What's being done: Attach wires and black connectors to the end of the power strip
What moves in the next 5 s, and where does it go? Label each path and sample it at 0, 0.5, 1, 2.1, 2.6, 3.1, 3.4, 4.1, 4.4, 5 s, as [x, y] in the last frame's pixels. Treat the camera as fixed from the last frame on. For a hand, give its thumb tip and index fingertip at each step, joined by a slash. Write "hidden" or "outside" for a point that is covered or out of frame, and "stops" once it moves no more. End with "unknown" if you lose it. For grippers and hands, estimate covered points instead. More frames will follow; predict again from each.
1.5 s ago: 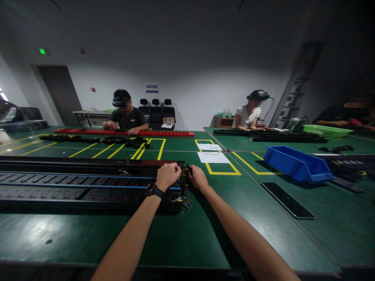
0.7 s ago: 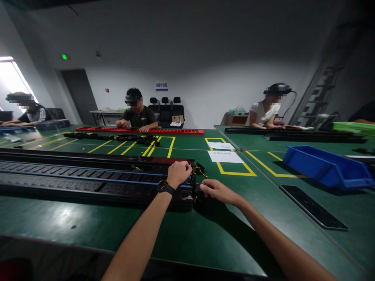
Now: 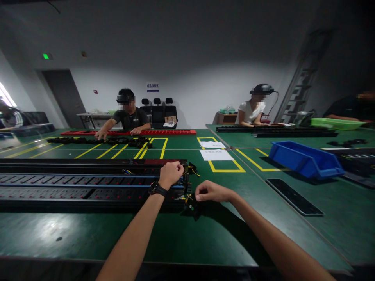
black connector with metal terminals: [193, 204] [213, 182] stops
right hand: [196, 200]/[197, 202] [216, 178]/[224, 184] [215, 179]/[225, 185] [189, 201]/[184, 197] [190, 201]/[186, 198] [194, 200]/[187, 198] [192, 200]/[187, 199] [188, 197]/[181, 197] [203, 173]/[203, 178] [187, 187]/[184, 181]

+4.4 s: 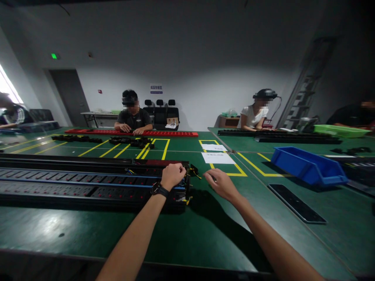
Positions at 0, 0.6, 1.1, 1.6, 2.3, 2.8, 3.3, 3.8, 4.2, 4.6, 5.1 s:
black rectangular connector block: [187, 183] [187, 184] [218, 176] [227, 177] [227, 177] [230, 178] stops
short yellow-tipped wire: hidden hidden hidden hidden [188, 178] [194, 177] [198, 182] [213, 172] [217, 175] [226, 185] [226, 185]
left hand: [183, 168]/[181, 172] [183, 168]/[182, 173] [187, 182]/[186, 185] [184, 182]/[182, 184] [183, 173]/[182, 175] [192, 173]/[191, 175] [196, 182]/[197, 181] [190, 172]/[190, 172] [180, 174]/[185, 171] stops
right hand: [205, 175]/[205, 180] [189, 188]/[186, 183] [223, 165]/[222, 173] [233, 167]/[231, 176] [231, 171]/[231, 176] [202, 177]/[199, 171] [202, 184]/[199, 185] [212, 175]/[209, 175] [218, 176]/[215, 176] [188, 182]/[186, 171] [198, 178]/[195, 174]

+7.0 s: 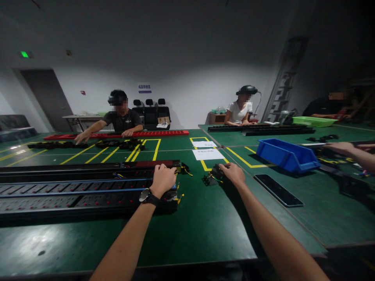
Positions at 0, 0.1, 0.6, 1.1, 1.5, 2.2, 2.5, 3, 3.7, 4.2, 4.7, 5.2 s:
black connector with yellow wire: [185, 168] [185, 168] [185, 168] [185, 168] [185, 168] [185, 168] [184, 169] [184, 170] [198, 165] stops
left hand: [173, 174]/[176, 170] [173, 175]/[176, 172] [173, 173]/[172, 176] [179, 172]/[179, 172] [183, 177]/[183, 175] [177, 177]/[178, 178] stops
right hand: [220, 165]/[225, 168] [219, 166]/[225, 167] [220, 167]/[224, 168] [220, 166]/[224, 166] [188, 180]/[185, 175] [205, 168]/[206, 168] [190, 167]/[191, 167] [188, 167]/[194, 170] [205, 169]/[207, 174] [214, 174]/[215, 178] [208, 176]/[209, 180] [207, 177]/[207, 181]

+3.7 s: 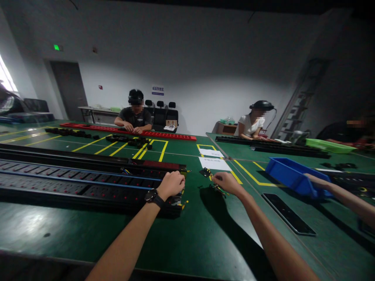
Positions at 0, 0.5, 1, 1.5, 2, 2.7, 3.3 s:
right hand: [212, 178]/[213, 183] [220, 185]/[221, 189] [215, 185]/[214, 190] [213, 186]/[212, 191] stops

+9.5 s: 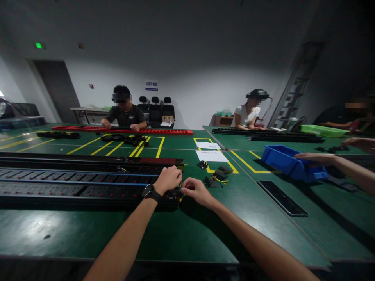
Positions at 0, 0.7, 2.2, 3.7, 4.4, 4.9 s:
right hand: [180, 190]/[183, 188] [180, 192]/[181, 192] [180, 187]/[183, 197] [183, 184]/[182, 197] stops

